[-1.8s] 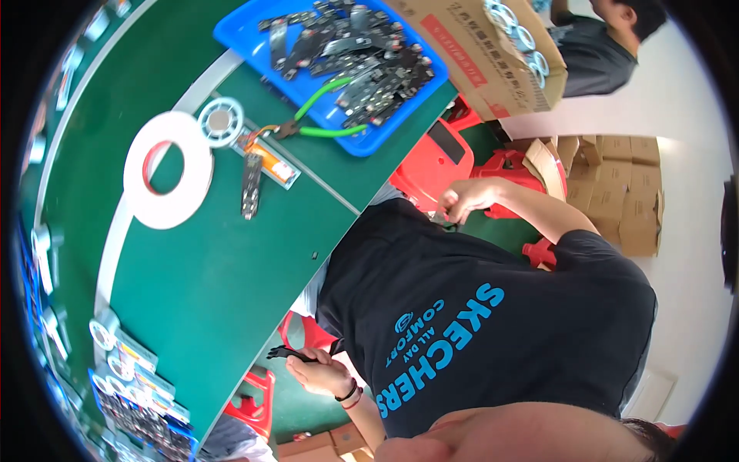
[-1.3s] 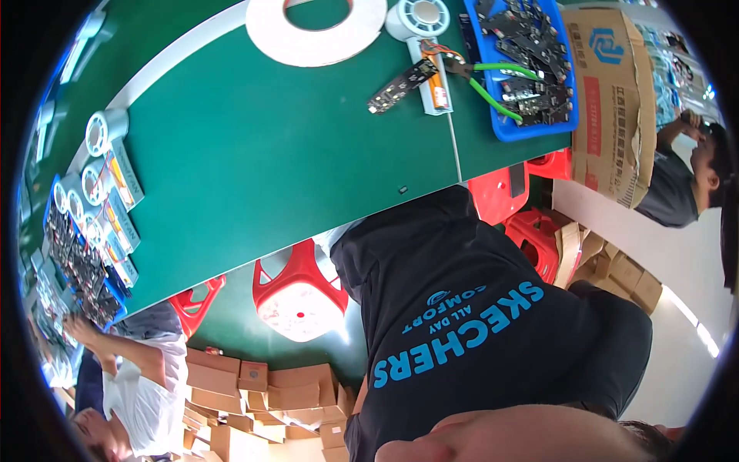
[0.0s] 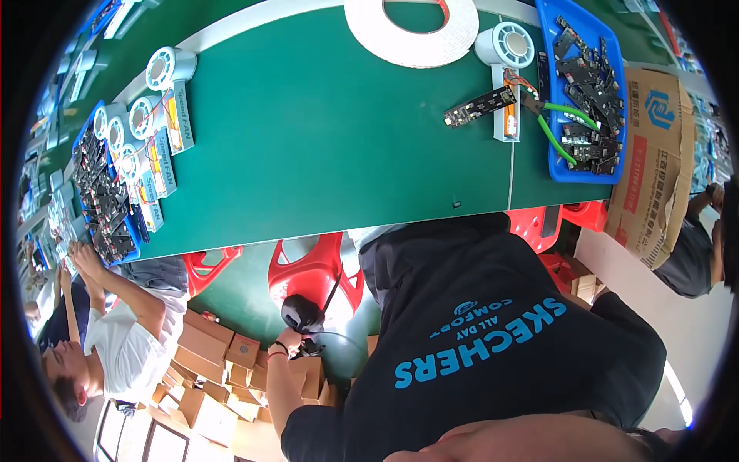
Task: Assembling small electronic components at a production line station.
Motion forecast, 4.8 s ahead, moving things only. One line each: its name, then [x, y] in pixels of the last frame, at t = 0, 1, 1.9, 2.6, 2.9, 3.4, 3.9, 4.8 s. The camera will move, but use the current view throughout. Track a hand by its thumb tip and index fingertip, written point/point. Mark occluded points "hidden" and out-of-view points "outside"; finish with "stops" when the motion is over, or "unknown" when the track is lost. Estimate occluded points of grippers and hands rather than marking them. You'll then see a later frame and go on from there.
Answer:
white double-sided tape roll: [412, 17] [412, 17] [371, 3] outside outside outside outside [331, 0]
left hand: [305, 333]/[304, 337] [452, 182]/[445, 146] [396, 45]/[373, 12] [383, 47]/[364, 17] [355, 44]/[364, 27] [398, 43]/[383, 9] [393, 44]/[375, 9] [371, 48]/[349, 15]
right hand: [497, 263]/[495, 261] [485, 138]/[486, 126] [420, 39]/[422, 21] [402, 47]/[405, 43] [381, 84]/[381, 97] outside outside outside

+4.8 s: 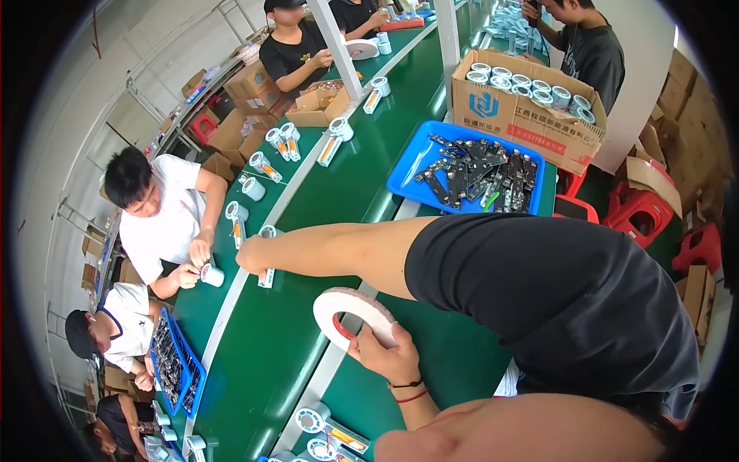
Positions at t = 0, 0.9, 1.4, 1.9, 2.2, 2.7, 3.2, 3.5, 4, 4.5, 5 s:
left hand: [401, 322]/[372, 319] [391, 325]/[344, 320] [386, 323]/[352, 320] [389, 331]/[352, 329] [382, 334]/[344, 328] [399, 319]/[369, 312] [401, 324]/[368, 320] [404, 324]/[368, 319] [426, 311]/[391, 298] [405, 309]/[362, 304] [382, 325]/[345, 321]
right hand: [268, 279]/[263, 264] [392, 317]/[366, 315] [396, 319]/[389, 314] [400, 340]/[400, 333] [300, 218]/[297, 194] [290, 207]/[288, 194] [285, 227]/[281, 213] [289, 231]/[284, 216] [278, 233]/[273, 224] [278, 262]/[275, 254] [379, 318]/[367, 318]

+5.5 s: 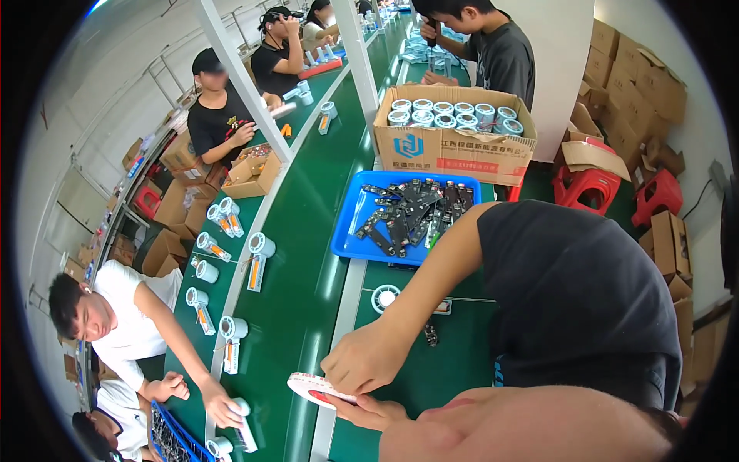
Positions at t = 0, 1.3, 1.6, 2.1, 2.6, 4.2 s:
white double-sided tape roll: [321, 390] [335, 382] [333, 383] [336, 393] [327, 398] [334, 391]
left hand: [358, 395]/[329, 397] [373, 373]/[339, 377] [375, 373]/[341, 378] [374, 382]/[340, 386] [361, 384]/[323, 394] [370, 379]/[333, 386]
right hand: [363, 393]/[348, 394] [247, 319]/[240, 307] [249, 328]/[239, 309] [246, 345]/[238, 330] [283, 384]/[277, 382] [286, 190]/[282, 178]

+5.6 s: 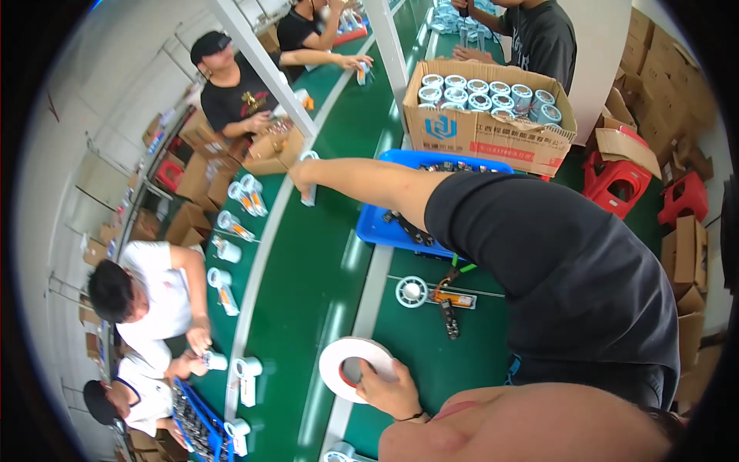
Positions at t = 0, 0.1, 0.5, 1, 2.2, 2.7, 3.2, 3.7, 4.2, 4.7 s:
white double-sided tape roll: [358, 370] [359, 366] [360, 368] [360, 367] [349, 366] [346, 366] [384, 299] [402, 296] [362, 328] [360, 331]
left hand: [394, 365]/[358, 363] [394, 363]/[358, 360] [396, 366]/[358, 363] [398, 361]/[364, 359] [385, 356]/[350, 357] [373, 372]/[339, 364] [414, 315]/[368, 303] [412, 339]/[395, 313] [397, 324]/[363, 320] [397, 326]/[365, 322]
right hand: [308, 202]/[304, 185] [319, 194]/[312, 180] [302, 209]/[298, 200] [297, 220]/[297, 205] [284, 251]/[281, 243] [392, 372]/[376, 369] [427, 311]/[413, 303] [434, 339]/[436, 333] [346, 143]/[340, 134] [331, 131]/[322, 124]

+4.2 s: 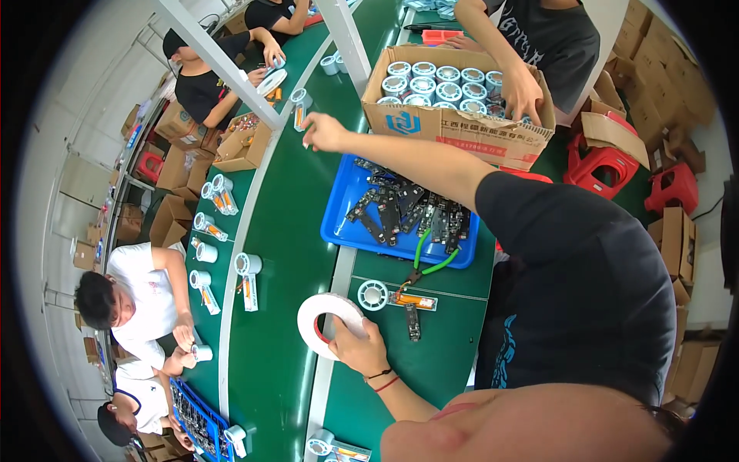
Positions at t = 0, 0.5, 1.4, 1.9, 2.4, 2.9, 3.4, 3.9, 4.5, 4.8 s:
left hand: [364, 321]/[332, 318] [365, 322]/[334, 319] [366, 326]/[335, 325] [369, 316]/[335, 316] [365, 297]/[337, 302] [365, 298]/[332, 300] [366, 301]/[331, 305] [357, 306]/[319, 309] [354, 312]/[321, 314] [356, 311]/[324, 314]
right hand: [308, 139]/[303, 129] [296, 124]/[286, 118] [292, 154]/[289, 141] [285, 165]/[284, 161] [281, 139]/[281, 140] [282, 152]/[280, 154] [278, 178]/[275, 178] [280, 278]/[272, 274] [474, 404]/[476, 412] [476, 399]/[474, 409]

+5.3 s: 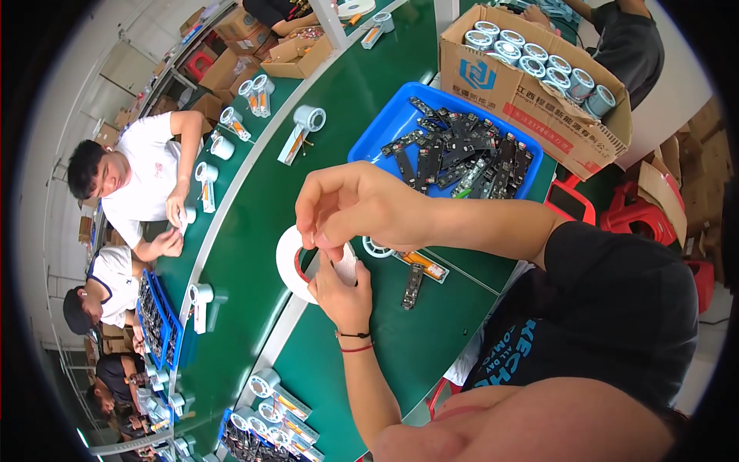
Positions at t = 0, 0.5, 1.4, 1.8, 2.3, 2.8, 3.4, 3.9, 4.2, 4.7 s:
white double-sided tape roll: [314, 263] [316, 264] [312, 268] [312, 269] [314, 268] [314, 268] [314, 268] [313, 268] [307, 268] [302, 273]
left hand: [359, 264]/[326, 245] [362, 271]/[328, 252] [360, 275]/[326, 256] [361, 275]/[331, 257] [360, 274]/[327, 254] [359, 274]/[328, 256] [360, 273]/[325, 256] [360, 273]/[329, 255] [353, 275]/[320, 258] [342, 279]/[303, 268]
right hand: [320, 246]/[308, 235] [326, 238]/[310, 233] [320, 245]/[303, 240] [315, 249]/[301, 245] [317, 242]/[305, 235] [312, 247]/[302, 237] [301, 250]/[296, 233] [307, 257]/[302, 238] [303, 264]/[301, 252] [305, 231]/[297, 219]

